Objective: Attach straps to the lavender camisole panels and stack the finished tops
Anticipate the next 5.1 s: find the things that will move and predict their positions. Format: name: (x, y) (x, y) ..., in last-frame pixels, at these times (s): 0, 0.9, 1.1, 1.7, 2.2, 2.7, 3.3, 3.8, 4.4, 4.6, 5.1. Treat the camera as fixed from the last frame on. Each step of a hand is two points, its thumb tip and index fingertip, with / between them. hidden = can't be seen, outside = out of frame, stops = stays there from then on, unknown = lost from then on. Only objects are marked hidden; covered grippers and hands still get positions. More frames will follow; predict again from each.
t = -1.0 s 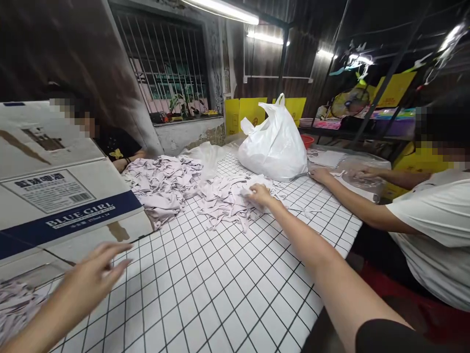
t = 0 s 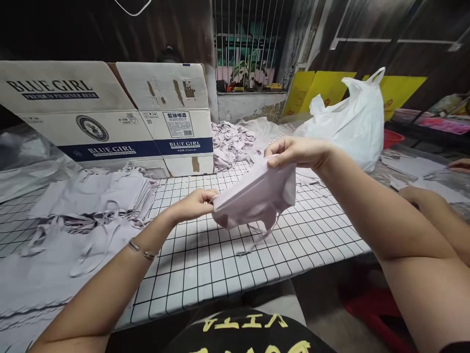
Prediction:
lavender camisole top: (257, 196) (233, 227) (236, 229) (240, 244) (254, 177) (236, 147) (260, 132) (235, 165) (229, 231) (234, 231) (235, 230)
left hand: (222, 208)/(223, 208) (208, 231)/(206, 230) (201, 229)/(202, 234) (223, 256)/(221, 255) (242, 209)/(236, 190) (202, 172)/(207, 162) (243, 172)/(241, 172) (198, 180)/(203, 184) (199, 253)/(201, 252) (213, 234)/(213, 228) (215, 247)/(217, 249)
right hand: (266, 166)/(270, 164) (260, 229)/(260, 223) (275, 230)/(273, 233) (253, 267)/(242, 236) (265, 153)/(252, 123) (268, 134)/(266, 129) (277, 94)/(274, 84) (271, 177)/(275, 176) (267, 234)/(267, 234) (269, 241)/(271, 229) (275, 242)/(272, 236)

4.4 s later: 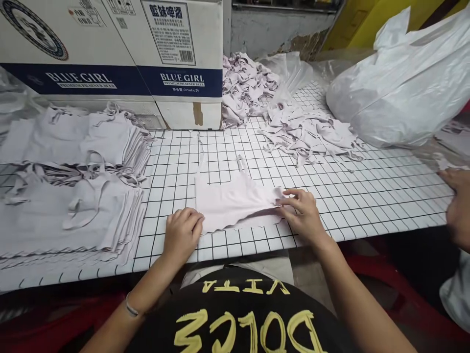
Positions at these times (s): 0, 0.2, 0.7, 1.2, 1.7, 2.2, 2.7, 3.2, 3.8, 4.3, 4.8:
lavender camisole top: (236, 203) (244, 205) (245, 202) (227, 207) (229, 212) (229, 214) (227, 213) (222, 215) (225, 217) (223, 220) (222, 220)
left hand: (201, 220)/(203, 218) (217, 202)/(217, 195) (218, 216)/(220, 217) (187, 238)/(186, 227) (199, 169)/(194, 173) (202, 143)/(200, 141) (199, 153)/(211, 150) (199, 168)/(204, 165) (216, 207)/(214, 207) (215, 206)/(214, 211) (215, 207)/(213, 213)
right hand: (279, 207)/(278, 207) (280, 215)/(284, 202) (286, 216)/(284, 210) (279, 223)/(271, 219) (201, 239)/(194, 208) (202, 238)/(194, 210) (216, 164)/(209, 162) (205, 178)/(214, 178) (219, 191)/(224, 192) (220, 203)/(228, 203) (218, 204)/(225, 205)

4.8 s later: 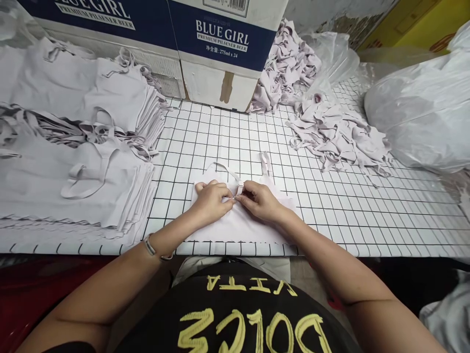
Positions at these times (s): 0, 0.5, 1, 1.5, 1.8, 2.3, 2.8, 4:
lavender camisole top: (241, 216) (229, 210) (239, 214) (250, 213) (246, 214) (251, 220) (248, 217) (242, 217)
left hand: (234, 200)/(231, 206) (205, 210)/(210, 184) (280, 266)/(298, 237) (305, 260)/(312, 233) (289, 187)/(306, 198) (296, 174)/(305, 173) (281, 187)/(270, 190) (267, 205)/(260, 207)
right hand: (239, 198)/(246, 200) (231, 200)/(230, 185) (261, 162)/(271, 162) (301, 113)/(310, 114) (334, 228)/(323, 209) (293, 239)/(283, 229) (289, 210)/(282, 208) (274, 203)/(274, 201)

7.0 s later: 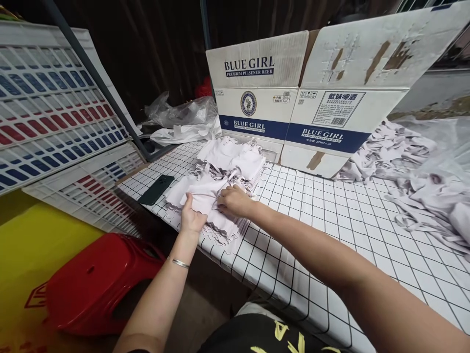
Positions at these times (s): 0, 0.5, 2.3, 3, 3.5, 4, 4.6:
lavender camisole top: (202, 194) (209, 193) (256, 212) stops
lavender camisole top: hidden hidden outside outside outside (422, 292) (350, 258)
left hand: (190, 191)/(200, 186) (198, 194)/(204, 186) (345, 259)/(367, 234) (432, 223)/(457, 218) outside (389, 230)/(375, 226) (347, 270)/(332, 265)
right hand: (224, 209)/(223, 207) (249, 166)/(252, 165) (438, 221)/(450, 223) outside outside outside (356, 297)/(367, 278)

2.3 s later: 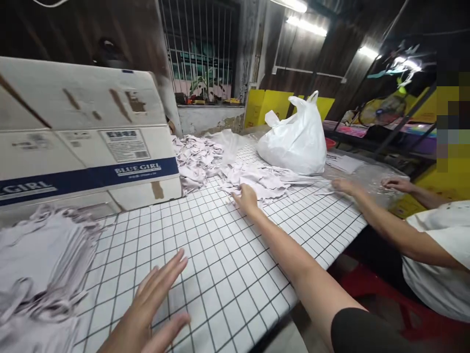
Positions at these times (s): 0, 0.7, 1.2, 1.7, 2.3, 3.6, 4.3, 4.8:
lavender camisole top: (261, 185) (263, 199) (268, 217) (233, 267) (204, 274) (196, 300) (186, 194) (190, 177)
left hand: (181, 304)/(185, 260) (233, 196)/(238, 187) (263, 206)/(279, 203) (197, 241)/(194, 240) (202, 294)/(192, 302) (202, 270)/(212, 237) (102, 168)/(104, 169) (117, 157)/(121, 162)
right hand: (233, 194)/(237, 192) (266, 221)/(270, 220) (262, 217)/(268, 220) (261, 233)/(262, 232) (221, 304)/(221, 274) (201, 265)/(196, 255) (238, 182)/(239, 180) (243, 177)/(249, 176)

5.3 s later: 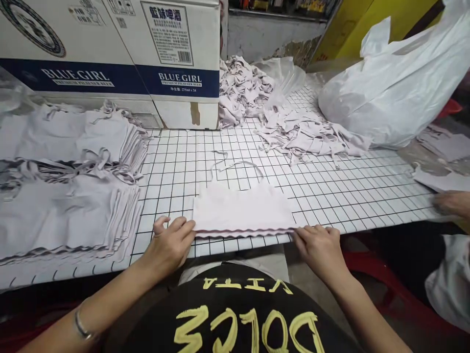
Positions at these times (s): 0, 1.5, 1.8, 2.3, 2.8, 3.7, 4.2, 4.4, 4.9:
lavender camisole top: (242, 210) (245, 216) (238, 217) (238, 217) (238, 218) (228, 216) (241, 216) (242, 219) (242, 220)
left hand: (185, 239)/(195, 242) (226, 161)/(240, 156) (229, 164)/(241, 162) (226, 205)/(223, 205) (227, 206)/(222, 208) (214, 222)/(213, 203) (277, 253)/(292, 229) (272, 184)/(268, 192) (271, 168)/(267, 164)
right hand: (297, 234)/(298, 239) (231, 169)/(233, 171) (227, 172)/(235, 175) (234, 184)/(240, 184) (229, 199)/(232, 199) (241, 195)/(241, 185) (257, 154)/(261, 149) (259, 157)/(267, 159) (262, 227)/(254, 202)

